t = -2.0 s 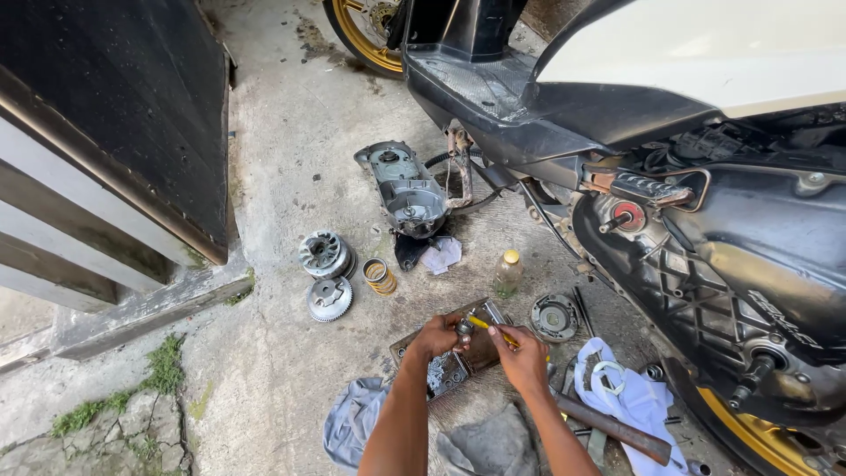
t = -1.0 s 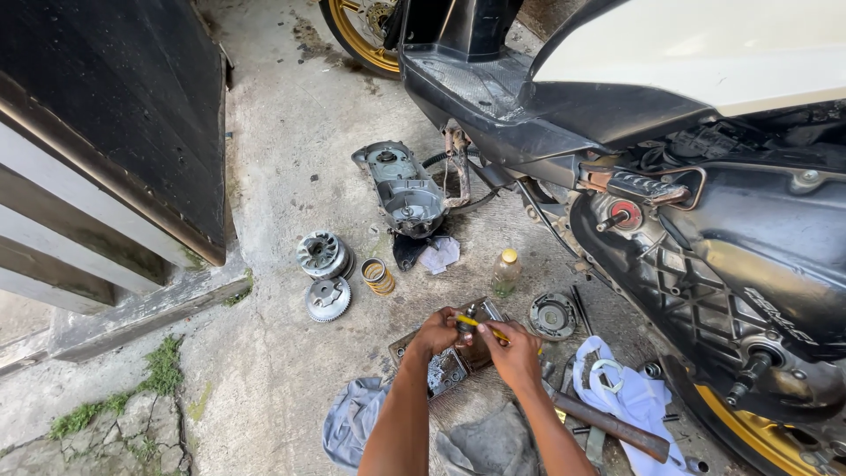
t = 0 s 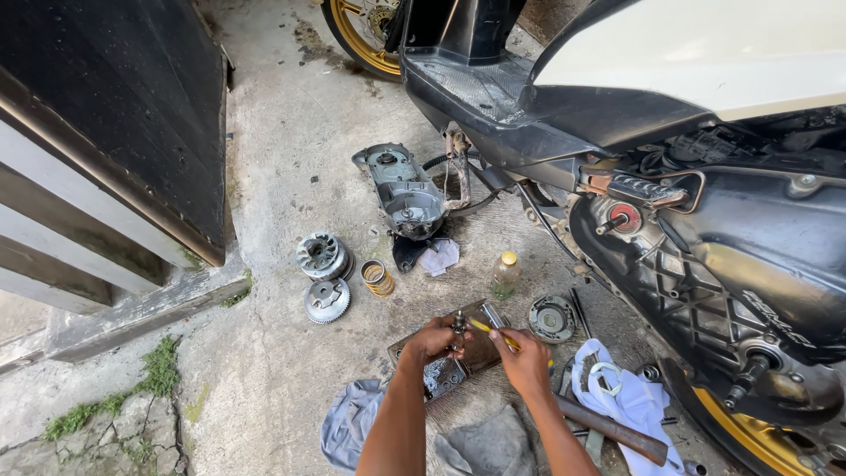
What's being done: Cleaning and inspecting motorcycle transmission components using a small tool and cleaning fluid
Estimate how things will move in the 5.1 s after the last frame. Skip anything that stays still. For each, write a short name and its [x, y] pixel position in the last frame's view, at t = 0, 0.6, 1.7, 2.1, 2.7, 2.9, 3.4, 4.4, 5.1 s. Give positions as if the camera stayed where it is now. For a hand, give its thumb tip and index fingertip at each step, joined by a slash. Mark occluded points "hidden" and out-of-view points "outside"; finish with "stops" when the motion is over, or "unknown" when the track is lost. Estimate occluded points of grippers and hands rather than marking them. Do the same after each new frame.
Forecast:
yellow toothbrush: [494, 333] [505, 330] [497, 326] [495, 330] [480, 332] [485, 328] [492, 322] [497, 337] [480, 344]
left hand: [462, 343]/[468, 332] [465, 343]/[472, 325] [476, 326]/[475, 308] [468, 323]/[465, 306] [464, 323]/[463, 305] [472, 332]/[472, 311] [478, 349]/[486, 326] [468, 338]/[474, 314] [462, 334]/[468, 311]
right hand: [492, 336]/[498, 333] [505, 335]/[511, 332] [487, 325]/[490, 320] [491, 336]/[490, 320] [480, 344]/[479, 335] [484, 339]/[482, 330] [473, 330]/[482, 322] [496, 344]/[493, 331] [477, 356]/[475, 345]

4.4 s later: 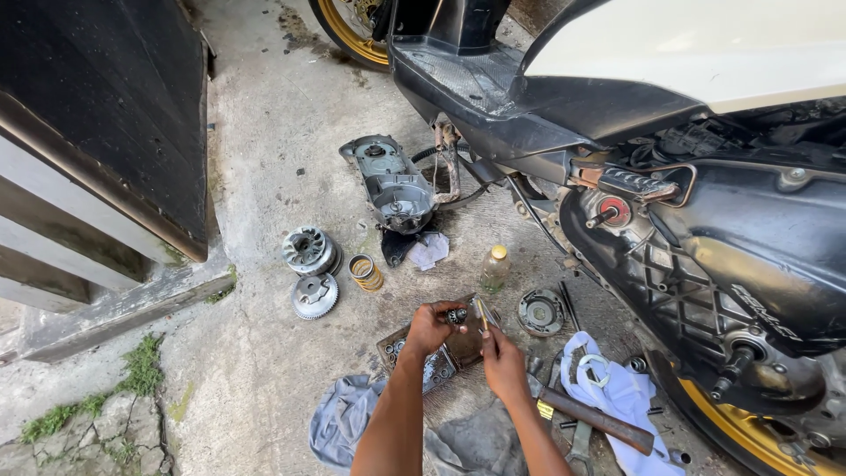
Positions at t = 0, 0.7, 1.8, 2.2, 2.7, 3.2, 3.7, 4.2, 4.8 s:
yellow toothbrush: [488, 332] [471, 338] [488, 328] [479, 332] [471, 336] [476, 329] [471, 324] [468, 325] [481, 327]
right hand: [487, 338]/[483, 326] [468, 351]/[466, 339] [487, 337]/[487, 327] [478, 342]/[478, 332] [471, 348]/[469, 340] [476, 337]/[476, 328] [474, 336]/[477, 327] [472, 338]/[475, 330] [479, 336]/[480, 327]

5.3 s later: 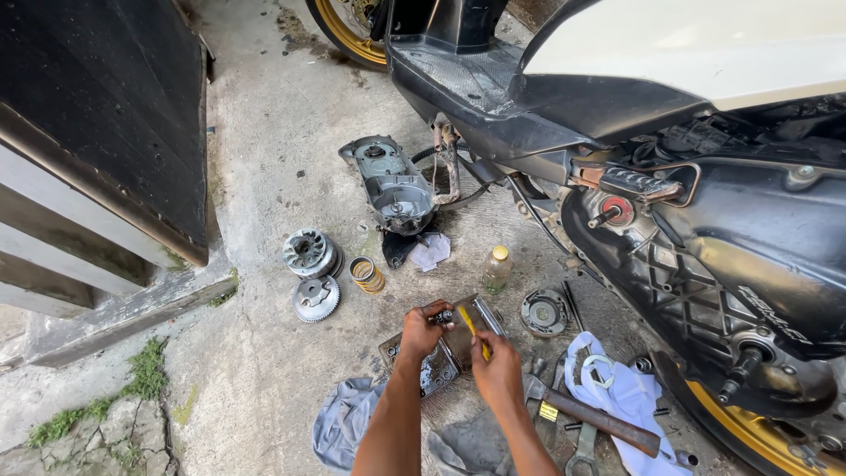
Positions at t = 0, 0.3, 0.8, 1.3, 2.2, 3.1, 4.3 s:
yellow toothbrush: [476, 336] [476, 339] [500, 335] [497, 320] [505, 336] [493, 333] [491, 337]
left hand: [446, 331]/[452, 306] [449, 333]/[457, 309] [455, 329]/[463, 311] [459, 339]/[462, 320] [457, 334]/[458, 316] [451, 330]/[452, 309] [441, 301]/[449, 315]
right hand: [476, 347]/[475, 336] [477, 351]/[478, 341] [504, 342]/[504, 333] [496, 325]/[489, 318] [514, 352]/[510, 340] [499, 342]/[494, 333] [493, 343]/[489, 333]

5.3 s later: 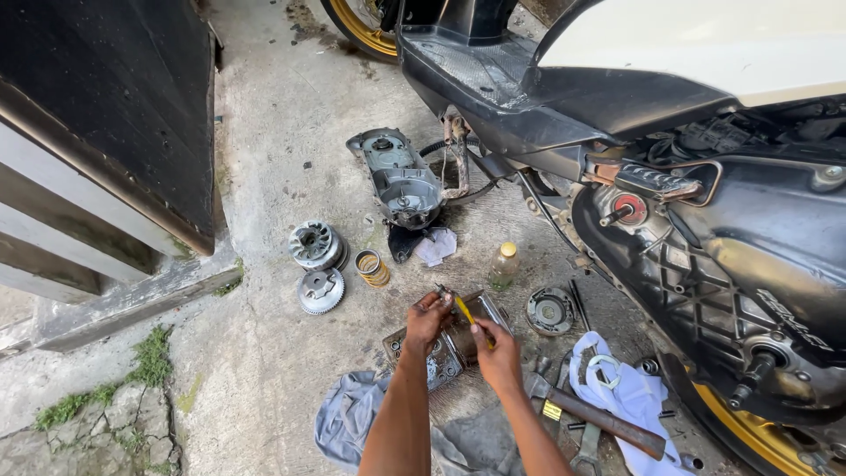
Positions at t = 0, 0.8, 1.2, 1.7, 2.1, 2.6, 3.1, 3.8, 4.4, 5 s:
small metal gear shaft: [442, 299] [440, 302] [454, 310] [452, 313] [455, 317] [453, 318] [454, 320] [456, 317] [447, 326] [449, 323]
left hand: [451, 303]/[448, 294] [450, 312]/[443, 297] [461, 321]/[456, 305] [459, 328]/[460, 303] [461, 332]/[462, 311] [461, 334]/[456, 309] [463, 335]/[463, 315] [463, 325]/[466, 321] [445, 308]/[454, 317] [448, 310]/[455, 311]
right hand: [473, 332]/[473, 320] [475, 330]/[477, 319] [476, 325]/[476, 314] [477, 332]/[477, 323] [494, 331]/[493, 322] [487, 336]/[484, 326] [480, 338]/[479, 332] [489, 334]/[489, 324] [475, 338]/[475, 331] [483, 332]/[478, 325]

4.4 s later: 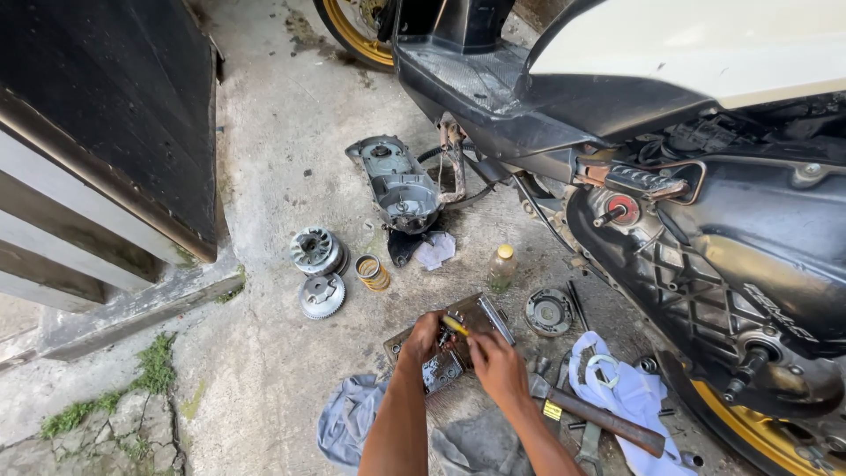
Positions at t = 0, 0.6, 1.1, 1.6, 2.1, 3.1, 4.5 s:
yellow toothbrush: [467, 333] [473, 328] [494, 331] [505, 336] [469, 328] [486, 328] [484, 334]
left hand: [443, 313]/[453, 322] [447, 315]/[454, 316] [436, 308]/[452, 303] [434, 307]/[452, 308] [441, 306]/[452, 314] [452, 311]/[458, 325] [435, 294]/[462, 316]
right hand: [473, 342]/[473, 335] [481, 336]/[476, 329] [504, 344]/[495, 331] [518, 346]/[517, 346] [463, 330]/[466, 325] [477, 326]/[480, 325] [483, 335]/[478, 329]

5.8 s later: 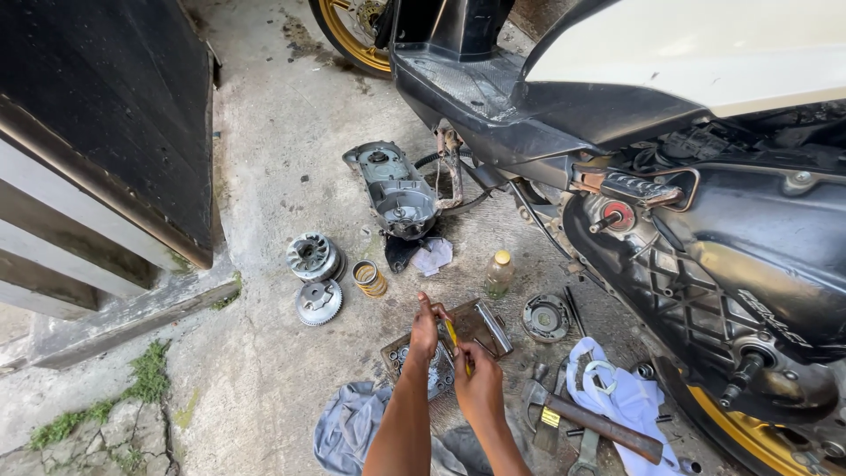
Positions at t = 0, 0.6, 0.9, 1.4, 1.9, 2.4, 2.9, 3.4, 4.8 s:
yellow toothbrush: [459, 348] [454, 345] [456, 341] [459, 343] [467, 342] [471, 329] [475, 338] [465, 336] [498, 340]
small metal gear shaft: [438, 321] [437, 324] [439, 324] [443, 323] [451, 331] [456, 333] [449, 324] [454, 321] [443, 319]
left hand: [416, 297]/[447, 325] [413, 293]/[445, 318] [413, 293]/[446, 317] [411, 292]/[450, 317] [426, 291]/[460, 327] [433, 292]/[447, 297] [421, 292]/[430, 296] [428, 289]/[466, 320] [404, 293]/[453, 312]
right hand: [460, 358]/[458, 349] [456, 359]/[455, 351] [459, 352]/[459, 343] [461, 354]/[460, 346] [468, 351]/[467, 344] [473, 335]/[471, 326] [474, 348]/[473, 336] [466, 343]/[465, 337] [503, 351]/[498, 341]

